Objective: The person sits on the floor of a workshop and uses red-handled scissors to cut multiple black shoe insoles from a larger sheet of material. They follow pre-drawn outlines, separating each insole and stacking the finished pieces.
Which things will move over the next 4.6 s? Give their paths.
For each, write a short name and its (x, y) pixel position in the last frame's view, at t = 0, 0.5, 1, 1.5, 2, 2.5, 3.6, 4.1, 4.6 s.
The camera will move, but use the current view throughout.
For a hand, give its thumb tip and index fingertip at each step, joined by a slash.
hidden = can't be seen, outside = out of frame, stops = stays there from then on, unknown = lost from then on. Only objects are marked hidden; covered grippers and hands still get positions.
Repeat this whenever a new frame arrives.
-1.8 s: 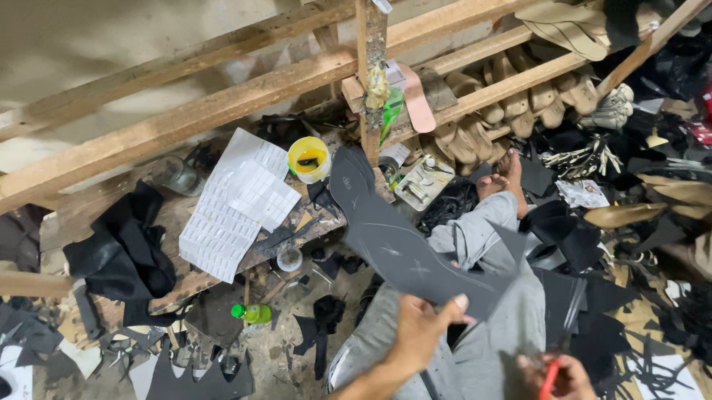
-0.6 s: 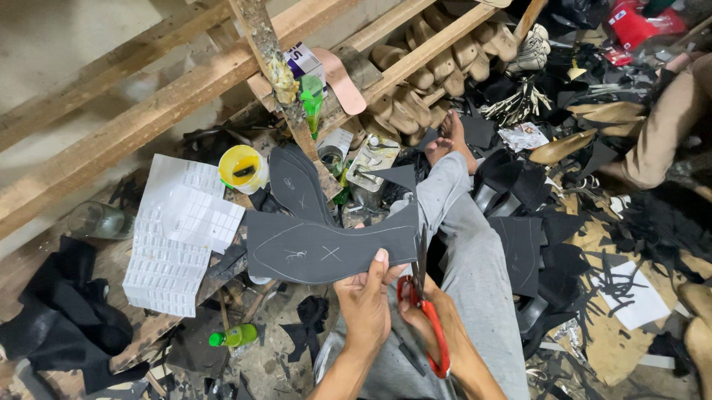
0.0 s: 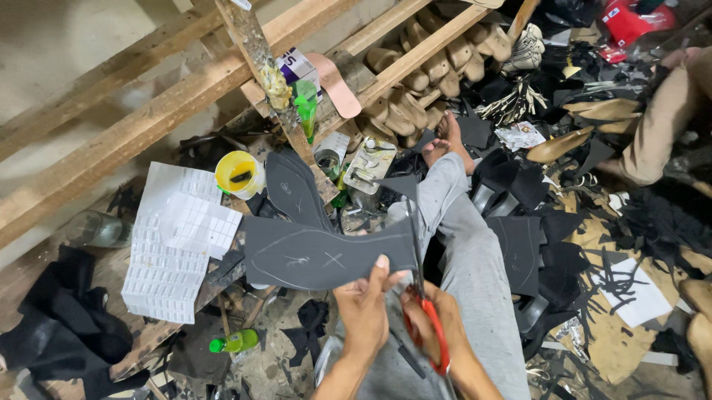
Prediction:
red-handled scissors: (421, 293) (429, 298) (433, 314) (429, 323) (430, 323) (430, 316) (446, 326) (450, 342) (452, 356)
black insole piece with outline: (329, 257) (347, 267) (352, 204) (381, 206) (380, 206) (388, 217) (395, 238) (390, 251) (396, 258)
left hand: (381, 257)/(374, 240) (397, 274)/(384, 253) (372, 243)/(362, 211) (395, 259)/(390, 219) (394, 261)/(389, 217) (402, 273)/(397, 225) (402, 266)/(403, 246) (399, 263)/(398, 247) (409, 269)/(403, 252)
right hand: (405, 298)/(408, 312) (416, 296)/(406, 307) (413, 327)/(418, 329) (411, 327)/(415, 323) (410, 323)/(421, 340) (411, 322)/(419, 325) (427, 328)/(417, 287) (429, 325)/(417, 313) (420, 316)/(416, 308)

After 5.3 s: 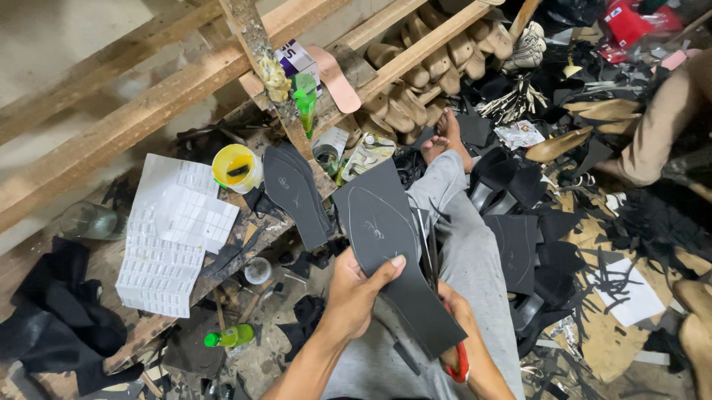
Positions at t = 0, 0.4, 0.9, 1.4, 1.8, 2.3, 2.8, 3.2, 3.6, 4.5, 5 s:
red-handled scissors: (441, 306) (447, 351) (450, 354) (443, 315) (438, 311) (433, 308) (434, 309) (436, 311) (433, 311) (433, 306) (432, 302)
black insole piece with outline: (393, 256) (397, 260) (394, 261) (400, 271) (400, 283) (393, 294) (388, 298) (389, 309) (384, 309) (372, 315) (374, 322)
left hand: (398, 260)/(395, 242) (404, 265)/(401, 250) (405, 265)/(401, 253) (405, 270)/(402, 254) (405, 264)/(399, 244) (400, 269)/(398, 244) (398, 272)/(397, 247) (403, 267)/(404, 248) (392, 251)/(402, 243) (390, 261)/(397, 252) (400, 273)/(412, 264)
right hand: (418, 308)/(409, 285) (417, 280)/(407, 284) (414, 295)/(407, 284) (417, 314)/(411, 306) (421, 304)/(414, 292) (416, 303)/(421, 324) (415, 308)/(426, 330) (420, 312)/(412, 297) (418, 310)/(417, 308) (413, 312)/(417, 314) (417, 307)/(419, 313)

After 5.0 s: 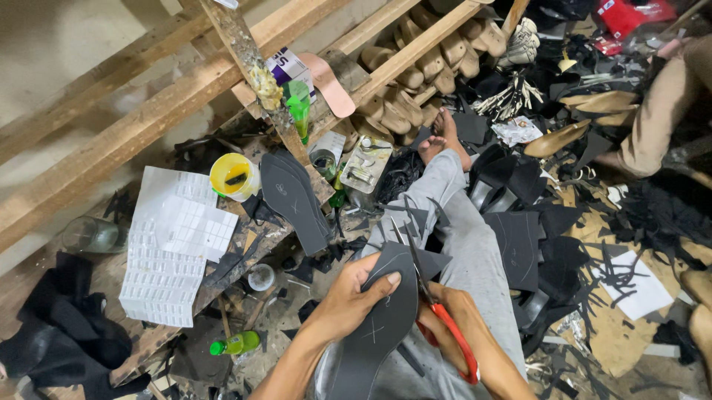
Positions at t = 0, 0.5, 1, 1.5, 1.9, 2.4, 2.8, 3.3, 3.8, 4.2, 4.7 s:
red-handled scissors: (433, 304) (434, 307) (433, 311) (425, 308) (418, 302) (419, 300) (417, 302) (419, 304) (421, 310) stops
black insole piece with outline: (374, 327) (365, 327) (324, 301) (321, 271) (326, 270) (326, 264) (326, 257) (325, 242) (325, 234) (321, 231) (333, 236)
left hand: (398, 276)/(410, 266) (397, 280)/(404, 281) (346, 246)/(373, 252) (375, 258)/(368, 255) (382, 264)/(370, 257) (381, 262)/(371, 255) (381, 259)/(373, 253) (380, 257)/(373, 248) (376, 259)/(370, 246) (372, 259)/(367, 246) (379, 273)/(373, 253)
right hand: (417, 310)/(420, 316) (420, 306)/(433, 324) (411, 321)/(425, 346) (399, 311)/(411, 335) (401, 293)/(407, 305) (397, 299)/(403, 298) (396, 300)/(404, 314) (397, 304)/(410, 322) (402, 311)/(418, 330) (400, 313)/(419, 333) (399, 310)/(418, 327)

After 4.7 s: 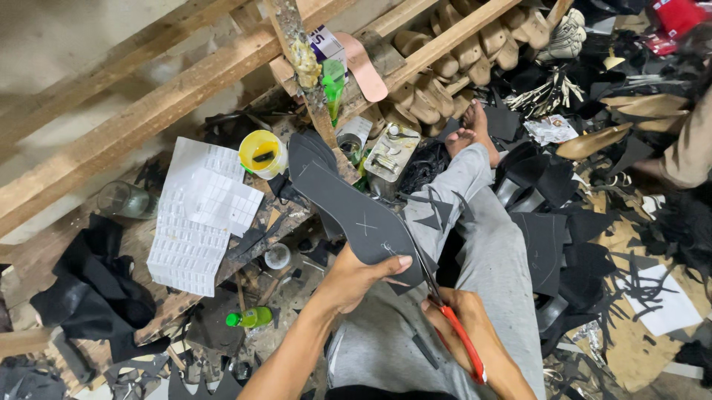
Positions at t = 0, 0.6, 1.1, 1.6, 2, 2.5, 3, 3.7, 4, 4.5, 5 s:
red-handled scissors: (441, 303) (438, 302) (443, 286) (412, 316) (420, 295) (431, 263) (418, 265) (456, 304) (464, 306) stops
black insole piece with outline: (360, 220) (366, 223) (371, 228) (398, 250) (461, 241) (369, 209) (361, 188) (402, 223) (417, 228) stops
left hand: (405, 261)/(399, 240) (389, 236)/(385, 222) (395, 240)/(390, 226) (367, 261)/(376, 254) (316, 386)/(317, 387) (305, 320)/(307, 316) (360, 193)/(364, 172) (427, 240)/(420, 222) (443, 248)/(434, 228) (444, 246)/(433, 224) (442, 254)/(435, 234)
right hand: (421, 301)/(438, 319) (423, 308)/(429, 325) (424, 296)/(426, 303) (404, 289)/(412, 292) (425, 283)/(429, 287) (404, 262)/(396, 269) (405, 260)/(399, 269) (434, 304)/(435, 305) (442, 304)/(438, 292) (447, 306)/(450, 321) (449, 299)/(453, 322)

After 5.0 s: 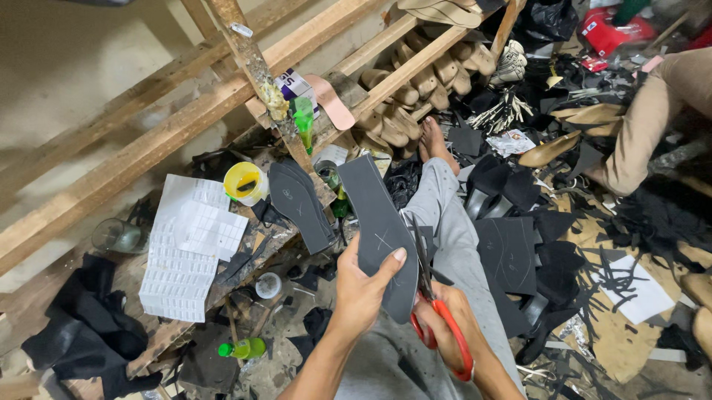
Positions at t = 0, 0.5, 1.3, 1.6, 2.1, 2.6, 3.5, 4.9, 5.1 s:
red-handled scissors: (429, 300) (433, 302) (427, 304) (429, 304) (433, 300) (435, 309) (442, 312) (444, 300) (447, 297)
black insole piece with outline: (380, 238) (384, 241) (385, 252) (389, 257) (397, 268) (397, 281) (409, 314) (397, 259) (402, 257)
left hand: (401, 253)/(395, 238) (403, 258)/(397, 238) (393, 250)/(392, 240) (396, 252)/(397, 239) (405, 262)/(406, 251) (396, 244)/(399, 237) (407, 257)/(411, 251) (395, 261)/(390, 235) (400, 257)/(394, 230)
right hand: (415, 294)/(422, 316) (419, 297)/(427, 320) (412, 306)/(414, 312) (414, 301)/(419, 317) (418, 303)/(418, 314) (428, 306)/(418, 315) (421, 312)/(409, 302) (420, 309)/(429, 304) (421, 310)/(428, 303)

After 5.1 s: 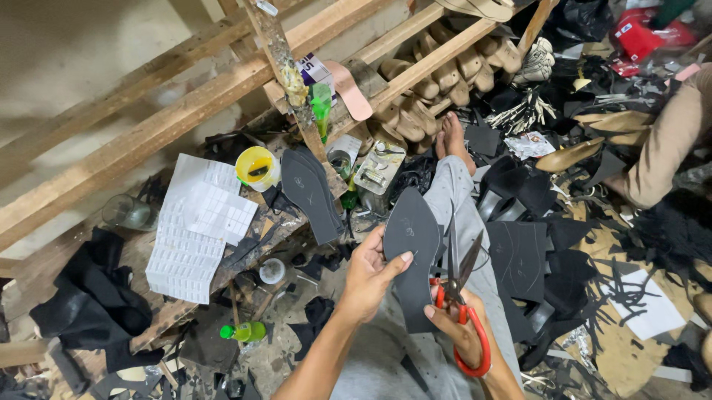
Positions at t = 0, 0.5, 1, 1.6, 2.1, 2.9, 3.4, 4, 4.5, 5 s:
red-handled scissors: (456, 300) (458, 299) (439, 295) (395, 311) (398, 362) (428, 384) stops
black insole piece with outline: (413, 256) (410, 256) (312, 192) (304, 192) (330, 202) (371, 304) (404, 270) (456, 265) (425, 274) (439, 270)
stack of black insoles: (310, 194) (310, 194) (310, 194) (299, 194) (325, 205) (365, 308) (384, 284) (385, 278) stops
left hand: (410, 256)/(406, 228) (408, 259)/(405, 237) (317, 198)/(288, 182) (318, 198)/(325, 196) (345, 234)/(344, 217) (365, 295)/(388, 280) (392, 284)/(388, 260) (385, 271)/(379, 249) (383, 271)/(388, 253) (382, 271)/(387, 248)
right hand: (427, 311)/(435, 304) (429, 314)/(434, 307) (412, 281)/(413, 284) (403, 62)/outside (401, 281)/(404, 255) (432, 317)/(432, 249) (446, 265)/(449, 241) (472, 266)/(466, 254) (431, 274)/(430, 258) (454, 269)/(441, 254)

